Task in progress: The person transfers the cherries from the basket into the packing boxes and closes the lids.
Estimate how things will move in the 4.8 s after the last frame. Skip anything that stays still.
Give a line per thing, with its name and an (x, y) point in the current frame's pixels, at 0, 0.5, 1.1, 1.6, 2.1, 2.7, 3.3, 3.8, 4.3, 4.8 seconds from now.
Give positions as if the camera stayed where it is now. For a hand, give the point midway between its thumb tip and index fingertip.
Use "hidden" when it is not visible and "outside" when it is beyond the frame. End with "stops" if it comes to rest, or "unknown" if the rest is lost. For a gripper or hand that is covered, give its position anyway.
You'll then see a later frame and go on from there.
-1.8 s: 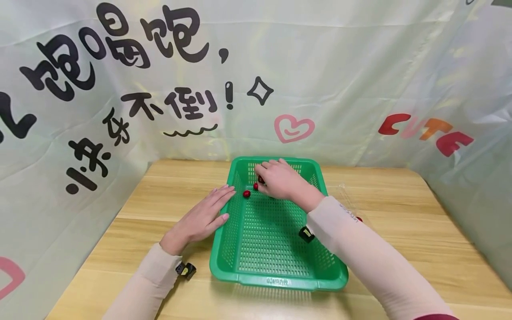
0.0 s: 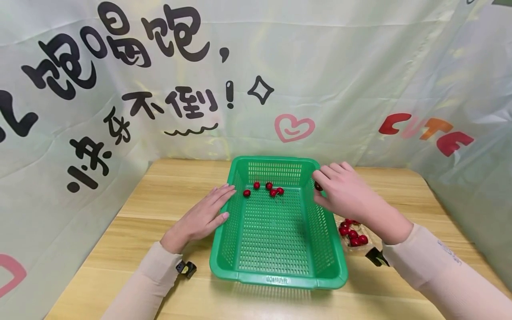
dark red cherry: (318, 186) (343, 199) (360, 220) (364, 227) hidden hidden hidden hidden hidden hidden
right hand: (324, 189) (348, 204) (364, 223) (364, 230) (360, 219) (328, 195) (296, 180) (273, 178) (265, 179) (267, 181)

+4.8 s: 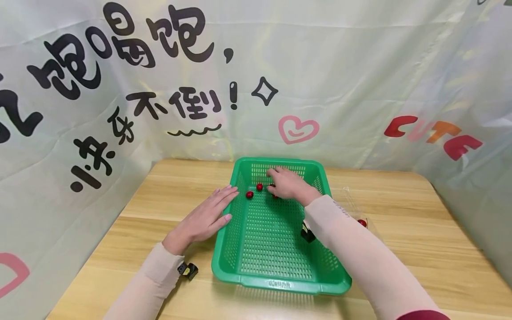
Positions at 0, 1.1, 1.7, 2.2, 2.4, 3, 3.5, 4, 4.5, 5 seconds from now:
dark red cherry: hidden hidden (268, 191) (265, 188) (266, 183) (270, 182) (283, 181) (296, 181) (311, 187) (323, 203)
right hand: (270, 183) (276, 197) (272, 195) (267, 191) (266, 186) (273, 184) (287, 183) (299, 182) (314, 191) (325, 205)

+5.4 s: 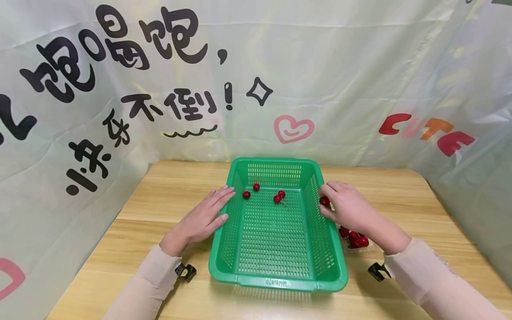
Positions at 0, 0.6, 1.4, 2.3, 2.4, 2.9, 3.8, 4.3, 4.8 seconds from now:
dark red cherry: (325, 202) (342, 209) (338, 222) (338, 223) (338, 223) (338, 223) hidden hidden hidden
right hand: (327, 204) (343, 211) (345, 219) (334, 196) (330, 193) (304, 184) (272, 172) (271, 178) (273, 187)

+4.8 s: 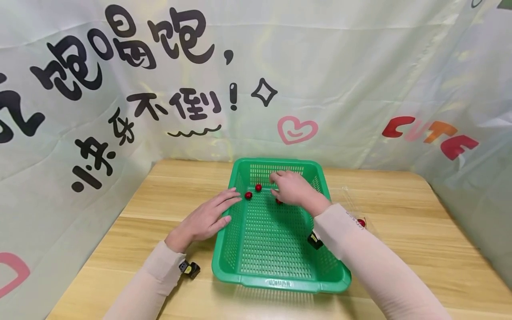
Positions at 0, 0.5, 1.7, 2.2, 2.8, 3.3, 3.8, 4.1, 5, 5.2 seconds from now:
red cherry: (279, 201) (278, 199) (273, 200) (269, 193) (269, 184) (271, 183) (287, 178) (299, 174) (342, 188) (349, 196)
right hand: (275, 189) (278, 197) (275, 203) (270, 196) (271, 187) (276, 182) (291, 178) (304, 175) (344, 190) (351, 199)

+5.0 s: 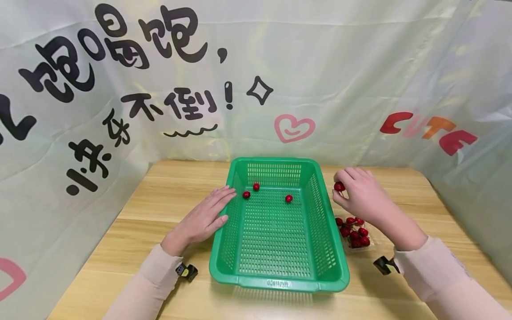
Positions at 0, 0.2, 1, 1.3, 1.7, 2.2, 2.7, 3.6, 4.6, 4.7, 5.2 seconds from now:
red cherry: (339, 187) (346, 194) (350, 218) (349, 226) (348, 235) hidden hidden hidden hidden hidden hidden
right hand: (341, 189) (348, 198) (351, 221) (349, 229) (351, 239) (355, 224) (340, 204) (295, 179) (279, 182) (280, 183) (279, 191)

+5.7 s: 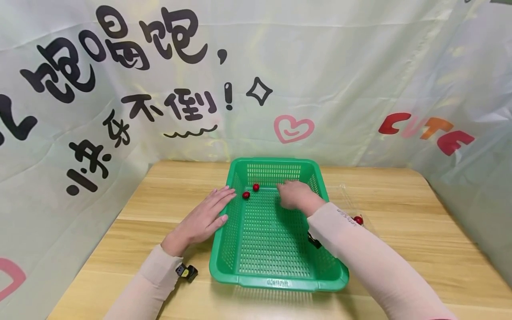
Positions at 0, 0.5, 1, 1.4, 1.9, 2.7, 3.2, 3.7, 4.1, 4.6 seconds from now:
red cherry: hidden hidden hidden hidden (273, 186) (283, 178) (290, 177) (306, 177) (321, 180) (338, 190)
right hand: (285, 192) (290, 203) (279, 193) (276, 193) (277, 189) (285, 181) (293, 180) (309, 180) (324, 184) (340, 193)

